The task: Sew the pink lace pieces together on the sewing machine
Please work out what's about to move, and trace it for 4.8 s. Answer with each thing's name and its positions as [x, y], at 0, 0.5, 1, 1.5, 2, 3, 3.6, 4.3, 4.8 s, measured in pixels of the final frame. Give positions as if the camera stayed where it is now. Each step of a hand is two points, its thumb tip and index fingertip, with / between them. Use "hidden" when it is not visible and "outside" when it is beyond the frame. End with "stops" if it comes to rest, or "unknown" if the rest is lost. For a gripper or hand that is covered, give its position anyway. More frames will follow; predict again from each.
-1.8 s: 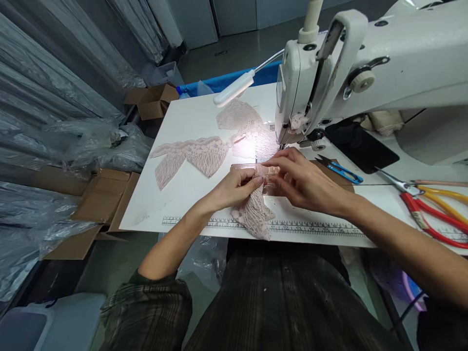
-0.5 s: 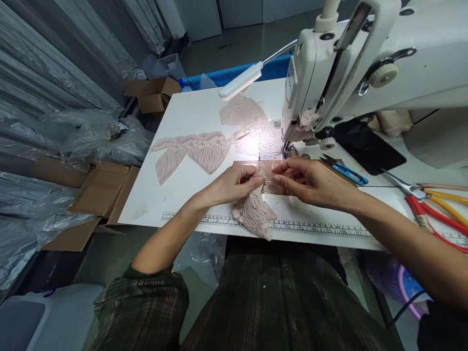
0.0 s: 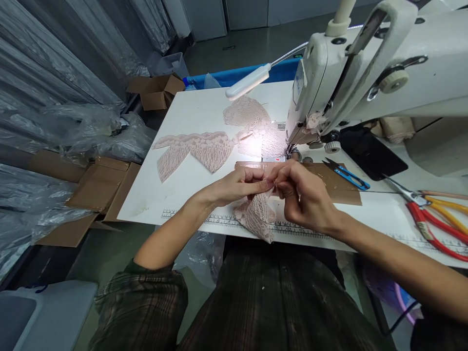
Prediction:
pink lace piece: [257, 211] [235, 204] [252, 198] [255, 198] [265, 174] [265, 167] [262, 165] [260, 176] [263, 178]
left hand: [281, 187]/[266, 197] [255, 174]/[242, 187] [281, 174]/[269, 179] [278, 178]/[265, 183] [271, 186]/[265, 178] [277, 195]/[274, 190] [271, 176]/[266, 182] [278, 209]/[274, 208] [276, 216]/[275, 214]
right hand: [283, 187]/[282, 190] [308, 181]/[312, 182] [299, 181]/[302, 174] [268, 205]/[271, 201] [272, 172]/[258, 166] [300, 191]/[285, 188] [280, 192]/[283, 190] [295, 178]/[286, 174] [294, 176]/[277, 170]

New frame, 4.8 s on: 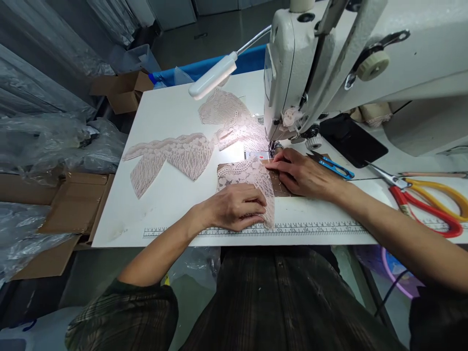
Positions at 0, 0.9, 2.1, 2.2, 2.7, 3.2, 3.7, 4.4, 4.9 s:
pink lace piece: [249, 180] [252, 181] [257, 188] stops
left hand: [265, 220]/[264, 217] [259, 211]/[261, 213] [267, 169]/[270, 157] [266, 170]/[270, 158] [265, 172]/[271, 160] [264, 171]/[271, 161] [264, 171]/[272, 160] [266, 170]/[272, 161] [265, 169]/[270, 156]
right hand: [280, 174]/[262, 169] [283, 177]/[265, 175] [284, 180]/[268, 179] [284, 180]/[268, 178] [283, 179]/[266, 179] [282, 179]/[267, 180] [283, 179]/[268, 180] [284, 179]/[266, 176] [284, 178]/[267, 176]

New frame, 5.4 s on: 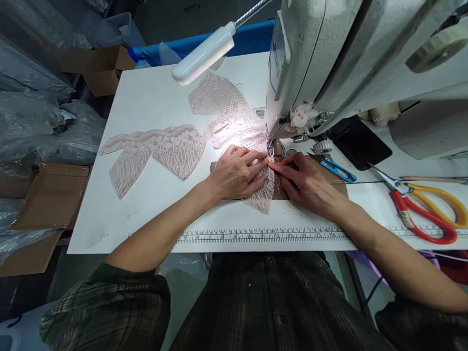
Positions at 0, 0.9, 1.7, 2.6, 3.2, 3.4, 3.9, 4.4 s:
pink lace piece: [259, 185] [257, 171] [252, 161] [250, 159] [249, 160] [249, 159] [249, 155] [247, 154]
left hand: [266, 178]/[267, 165] [253, 165]/[257, 153] [268, 192]/[263, 178] [259, 187]/[268, 188] [263, 190]/[267, 191] [264, 188]/[265, 191] [268, 192]/[267, 192] [265, 188]/[267, 189]
right hand: [282, 179]/[263, 166] [293, 167]/[280, 162] [271, 189]/[269, 187] [294, 161]/[281, 164] [297, 170]/[299, 173] [331, 142]/[334, 142] [287, 180]/[270, 180] [284, 179]/[270, 174]

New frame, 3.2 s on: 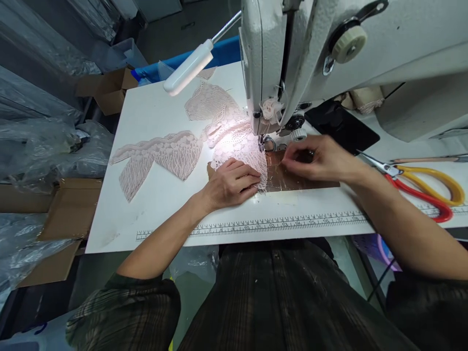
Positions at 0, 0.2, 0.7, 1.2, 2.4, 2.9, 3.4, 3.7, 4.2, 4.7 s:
pink lace piece: [241, 157] [241, 156] [241, 153] [239, 152] [242, 145] [243, 144] [245, 146] [246, 147] [246, 148] [242, 138]
left hand: [256, 184]/[260, 185] [257, 182]/[259, 185] [260, 185]/[260, 186] [257, 181]/[260, 182] [257, 168]/[261, 167] [259, 170]/[259, 173] [258, 170]/[260, 172] [258, 170]/[259, 173] [259, 177]/[258, 175] [258, 175]/[258, 173]
right hand: [285, 161]/[289, 165] [317, 133]/[320, 133] [279, 172]/[263, 174] [276, 172]/[263, 169] [281, 158]/[269, 156] [279, 162]/[265, 156] [283, 156]/[271, 155] [279, 160]/[266, 157] [276, 168]/[260, 166] [275, 168]/[261, 162]

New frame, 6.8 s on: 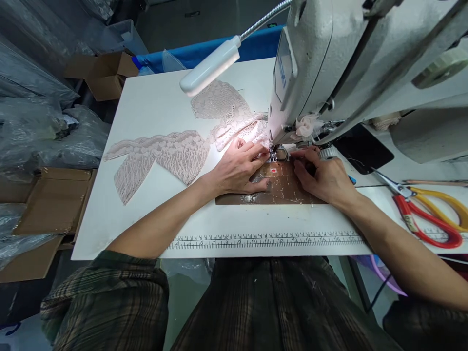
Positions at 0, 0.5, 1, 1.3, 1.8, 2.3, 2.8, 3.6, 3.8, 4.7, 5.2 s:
pink lace piece: [250, 135] [249, 135] [249, 134] [249, 135] [249, 135] [248, 134] [248, 134] [253, 137] [249, 130] [241, 129] [241, 129]
left hand: [268, 179]/[270, 162] [268, 178]/[271, 160] [267, 178]/[272, 159] [268, 178]/[272, 160] [269, 178]/[270, 161] [268, 178]/[271, 161] [268, 178]/[272, 161] [262, 150]/[258, 131] [254, 123]/[253, 127] [190, 159]/[184, 169] [186, 158]/[185, 167]
right hand: [297, 165]/[289, 160] [297, 165]/[291, 161] [297, 164]/[291, 162] [294, 164]/[291, 165] [297, 150]/[292, 163] [296, 146]/[295, 162] [287, 166]/[290, 163] [289, 171]/[288, 162] [288, 171]/[287, 163] [289, 176]/[283, 166] [215, 195]/[203, 176]

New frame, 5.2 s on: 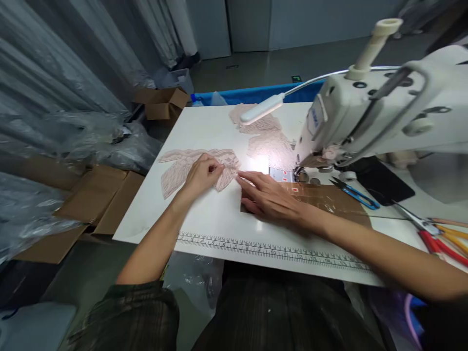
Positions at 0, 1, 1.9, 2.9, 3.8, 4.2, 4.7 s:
pink lace piece: [203, 165] hidden [292, 211] [266, 204] [274, 207] stops
right hand: [244, 201]/[235, 183] [230, 191]/[224, 174] [313, 210]/[315, 215] [294, 190]/[287, 188] [296, 199]/[285, 186] [299, 198]/[292, 193] [297, 199]/[286, 185]

